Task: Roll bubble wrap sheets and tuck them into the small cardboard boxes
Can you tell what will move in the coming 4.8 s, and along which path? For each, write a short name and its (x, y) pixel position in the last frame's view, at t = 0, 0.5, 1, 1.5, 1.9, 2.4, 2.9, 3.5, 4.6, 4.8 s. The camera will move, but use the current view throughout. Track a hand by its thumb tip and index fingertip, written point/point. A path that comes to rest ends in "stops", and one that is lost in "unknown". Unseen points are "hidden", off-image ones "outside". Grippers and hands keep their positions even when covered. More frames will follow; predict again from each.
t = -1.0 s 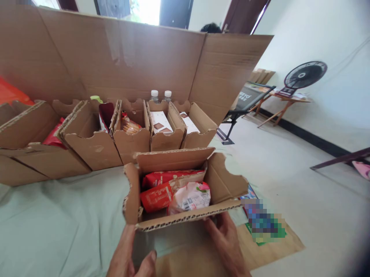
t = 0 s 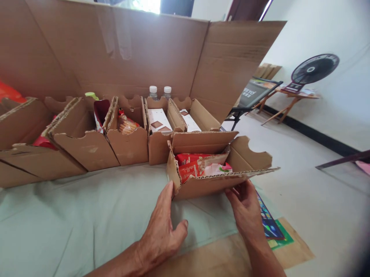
short bubble wrap sheet: hidden hidden hidden hidden hidden outside outside outside (103, 245) (109, 240)
left hand: (181, 223)/(170, 184) outside/(153, 246) outside/(25, 242) outside/(15, 251) (5, 273)/(16, 250) (49, 253)/(52, 236) (24, 262)/(30, 243) outside (41, 263)/(36, 233) (84, 233)/(75, 204)

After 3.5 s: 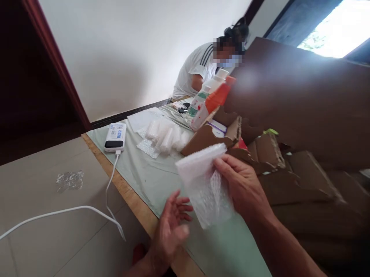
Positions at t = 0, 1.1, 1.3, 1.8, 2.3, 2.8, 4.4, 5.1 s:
short bubble wrap sheet: (205, 185) outside outside outside outside outside outside outside
left hand: (186, 227)/(180, 193) outside/(234, 241) (251, 276)/(244, 234) (227, 259)/(214, 220) (259, 265)/(241, 243) (251, 261)/(237, 242) outside outside/(252, 273)
right hand: (212, 160)/(211, 170) outside outside outside outside/(235, 268) outside outside outside

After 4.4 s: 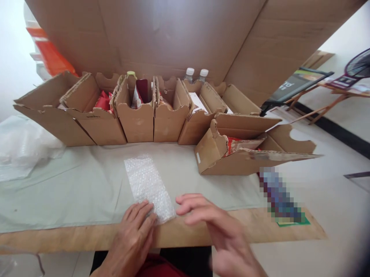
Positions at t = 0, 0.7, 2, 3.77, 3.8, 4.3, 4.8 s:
small cardboard box with snack packets: (249, 148) (249, 148) (249, 148) (247, 160) stops
short bubble wrap sheet: (149, 189) (147, 186) (146, 192) (322, 171) (330, 170) hidden hidden
left hand: (147, 222)/(158, 217) (134, 205)/(135, 184) (134, 200)/(138, 191) (228, 168)/(245, 169) stops
right hand: (182, 242)/(174, 218) (159, 199)/(155, 185) (152, 201)/(146, 193) unknown

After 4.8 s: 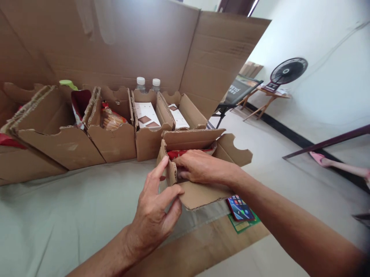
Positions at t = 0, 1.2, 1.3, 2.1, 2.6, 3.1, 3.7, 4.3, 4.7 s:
small cardboard box with snack packets: (202, 168) (175, 217) (136, 229) (79, 212) (181, 213) (226, 188) (232, 171) (215, 128) (204, 120)
right hand: (180, 172)/(174, 175) (200, 228)/(203, 223) (174, 231)/(179, 227) (142, 204)/(149, 193) (209, 190)/(205, 174) (240, 202)/(236, 186) (216, 192)/(222, 179) (210, 147)/(211, 137) (215, 145)/(217, 137)

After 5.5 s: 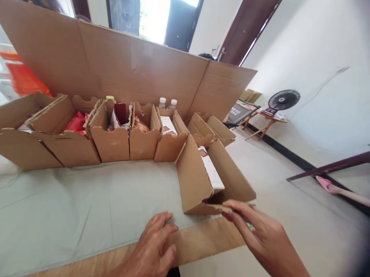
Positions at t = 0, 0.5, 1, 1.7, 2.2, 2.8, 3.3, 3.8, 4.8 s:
small cardboard box with white carton: (211, 177) (215, 194) (181, 181) (209, 160) (207, 157) stops
long bubble wrap sheet: hidden hidden hidden hidden hidden outside (54, 190) (114, 221) (133, 218)
left hand: (166, 246)/(177, 229) (175, 257)/(176, 216) (149, 219)/(142, 197) (178, 194)/(173, 169) (94, 247)/(110, 220) (65, 248)/(88, 222) outside/(54, 207) (101, 220)/(101, 204) (110, 230)/(108, 238)
right hand: (230, 215)/(222, 207) (222, 213)/(215, 204) (209, 189)/(211, 177) (219, 186)/(225, 178) (117, 214)/(110, 214) outside (69, 194)/(75, 176) (157, 219)/(154, 207) (154, 198)/(150, 199)

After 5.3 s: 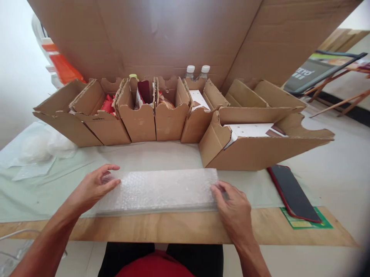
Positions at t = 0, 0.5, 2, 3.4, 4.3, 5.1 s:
long bubble wrap sheet: (162, 190) (167, 189) (168, 210) (164, 180) (163, 187) (162, 185)
left hand: (118, 179)/(117, 171) (131, 181)/(132, 178) (148, 165)/(155, 144) (153, 207)/(159, 189) (152, 201)/(159, 189) (147, 193)/(148, 180)
right hand: (215, 186)/(213, 184) (138, 199)/(134, 185) (185, 247)/(190, 216) (182, 206)/(172, 201) (183, 207)/(176, 197) (173, 197)/(166, 188)

